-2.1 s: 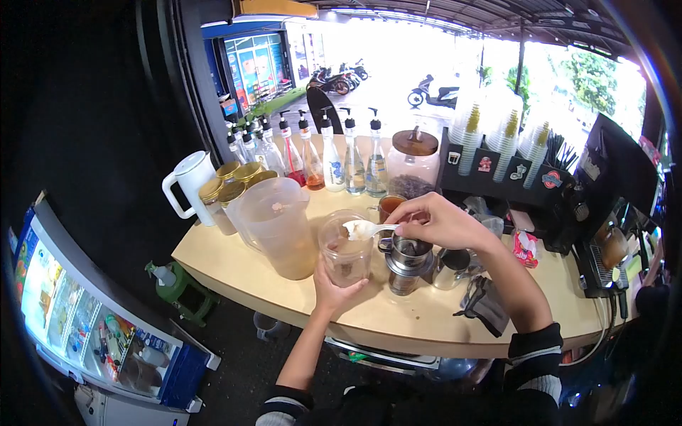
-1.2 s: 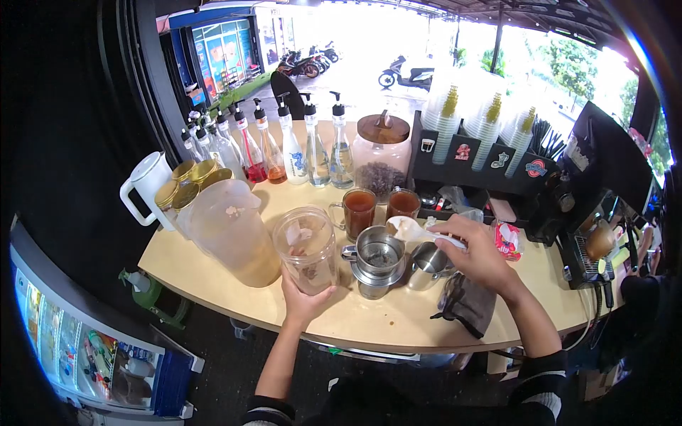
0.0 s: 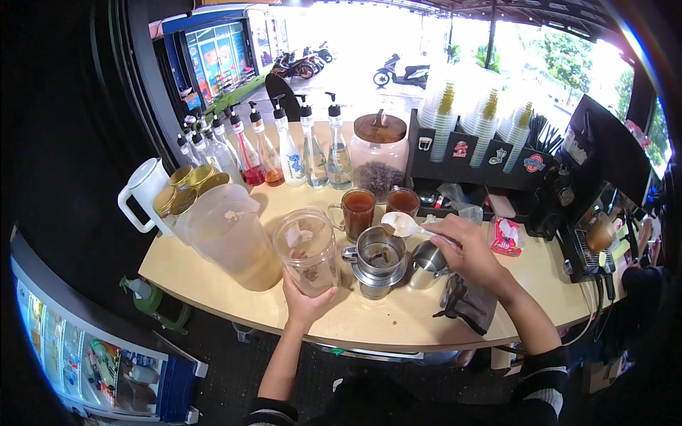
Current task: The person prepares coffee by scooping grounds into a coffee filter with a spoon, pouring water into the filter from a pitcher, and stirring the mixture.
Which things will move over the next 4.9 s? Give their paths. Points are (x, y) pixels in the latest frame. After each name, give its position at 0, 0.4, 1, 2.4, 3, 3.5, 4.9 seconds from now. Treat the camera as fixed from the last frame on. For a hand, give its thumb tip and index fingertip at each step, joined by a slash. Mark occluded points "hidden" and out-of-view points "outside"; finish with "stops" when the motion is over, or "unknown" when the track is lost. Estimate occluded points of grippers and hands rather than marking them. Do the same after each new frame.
clear plastic jar: (307, 251) (307, 252) (308, 252) (303, 234) (305, 215) stops
white plastic spoon: (409, 227) (414, 236) (401, 243) hidden hidden hidden hidden
small steel pitcher: (427, 264) (427, 264) (427, 264) (427, 264) (428, 265) (431, 264) (414, 225)
right hand: (435, 242)/(427, 228) (444, 254)/(435, 241) (443, 265)/(421, 245) (449, 251)/(445, 247) (448, 262)/(446, 265) (451, 262)/(451, 269) (434, 204)/(452, 207)

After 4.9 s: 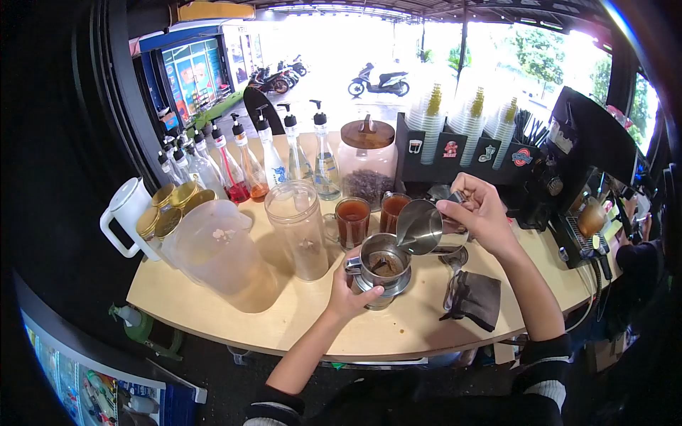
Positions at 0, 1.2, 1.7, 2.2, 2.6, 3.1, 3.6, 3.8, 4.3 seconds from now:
small steel pitcher: (423, 227) (422, 220) (415, 211) (421, 217) (425, 211) (428, 251) (416, 256) stops
right hand: (439, 204)/(457, 206) (433, 200)/(451, 201) (423, 189)/(441, 191) (433, 195)/(451, 195) (437, 188)/(455, 189) (445, 235)/(453, 240) (443, 244)/(445, 247) (458, 279)/(455, 275) (459, 288)/(456, 283)

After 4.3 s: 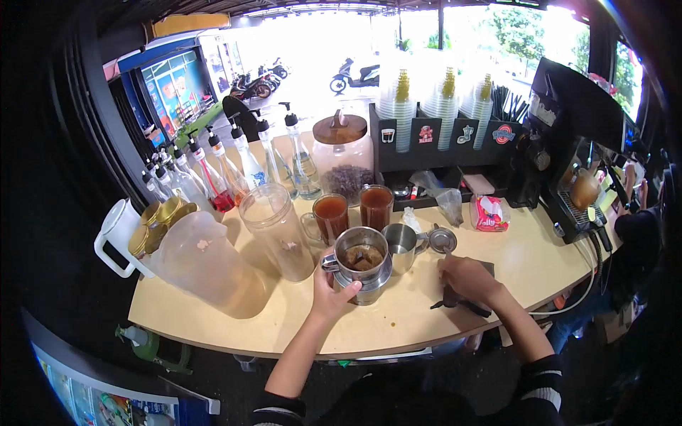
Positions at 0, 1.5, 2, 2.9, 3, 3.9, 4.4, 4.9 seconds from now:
metal spoon: (441, 279) (350, 240) (344, 242) (354, 252) (343, 252) (359, 243) (359, 250) (354, 245)
right hand: (448, 275)/(444, 271) (374, 239)/(375, 235) (367, 244)/(369, 241) (375, 251)/(374, 244) (370, 254)/(370, 248) (373, 242)/(372, 240) (372, 245)/(371, 241) (367, 238)/(364, 235)

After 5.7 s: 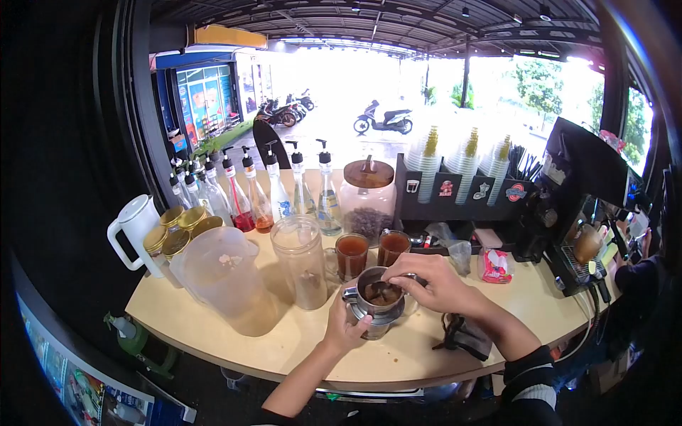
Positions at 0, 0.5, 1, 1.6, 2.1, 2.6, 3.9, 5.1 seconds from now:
metal spoon: (389, 283) (398, 289) (396, 284) (396, 280) (394, 281) (400, 284) (418, 282) (385, 266)
left hand: (374, 316)/(362, 280) (386, 330)/(342, 299) (406, 298)/(348, 277) (394, 313)/(351, 268) (401, 302)/(371, 268) (398, 306)/(377, 257) (401, 303)/(379, 255) (383, 275)/(379, 268)
right hand: (395, 278)/(387, 275) (407, 286)/(397, 284) (402, 280)/(397, 279) (406, 276)/(398, 274) (405, 275)/(397, 272) (411, 284)/(402, 280) (430, 271)/(428, 276) (410, 267)/(404, 251)

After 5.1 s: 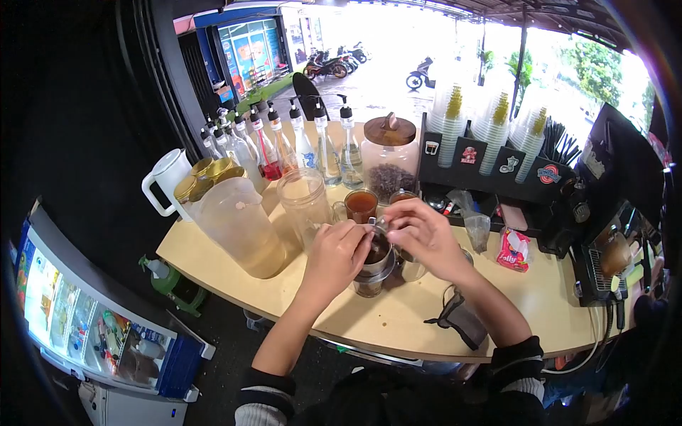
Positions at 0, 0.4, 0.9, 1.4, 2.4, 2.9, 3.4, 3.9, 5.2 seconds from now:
small steel pitcher: (410, 265) (412, 257) (438, 239) (396, 210) (379, 210) (387, 209) (396, 206) (379, 207) (427, 264)
metal spoon: (373, 228) (341, 235) (336, 240) (336, 246) (333, 246) (329, 244) (322, 242) (309, 247) (345, 247)
left hand: (370, 236)/(368, 229) (339, 234)/(338, 232) (331, 240)/(334, 237) (332, 248)/(337, 242) (332, 249)/(336, 243) (325, 247)/(330, 243) (315, 245)/(320, 239) (302, 250)/(307, 243) (344, 248)/(345, 239)
right hand: (391, 234)/(388, 216) (433, 258)/(433, 260) (462, 225)/(463, 233) (415, 188)/(425, 190) (391, 190)/(404, 190) (400, 191)/(413, 188) (410, 190)/(418, 185) (393, 189)/(405, 184) (449, 246)/(454, 252)

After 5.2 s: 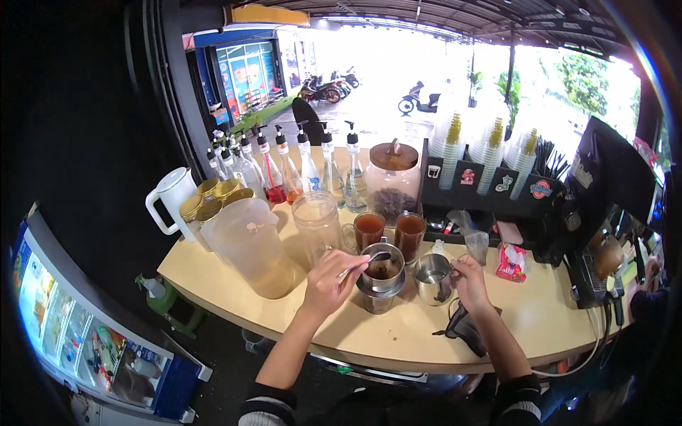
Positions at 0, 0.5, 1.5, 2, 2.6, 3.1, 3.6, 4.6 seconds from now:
metal drip coffee filter: (382, 268) (382, 268) (380, 269) (382, 269) (382, 268) (381, 268) (374, 257) (379, 251)
small steel pitcher: (434, 278) (420, 286) (408, 301) stops
metal spoon: (364, 263) (370, 261) (395, 271) (404, 258) (400, 263) (390, 262) (382, 259) (392, 255)
left hand: (363, 264)/(364, 255) (369, 262)/(370, 257) (394, 290)/(372, 246) (393, 289)/(374, 250) unknown
right hand: (453, 260)/(458, 266) (440, 281)/(443, 281) (398, 274)/(395, 265) (407, 254)/(402, 252) (402, 262)/(398, 258) (394, 261)/(391, 255) (385, 265)/(382, 258) (394, 261)/(392, 256)

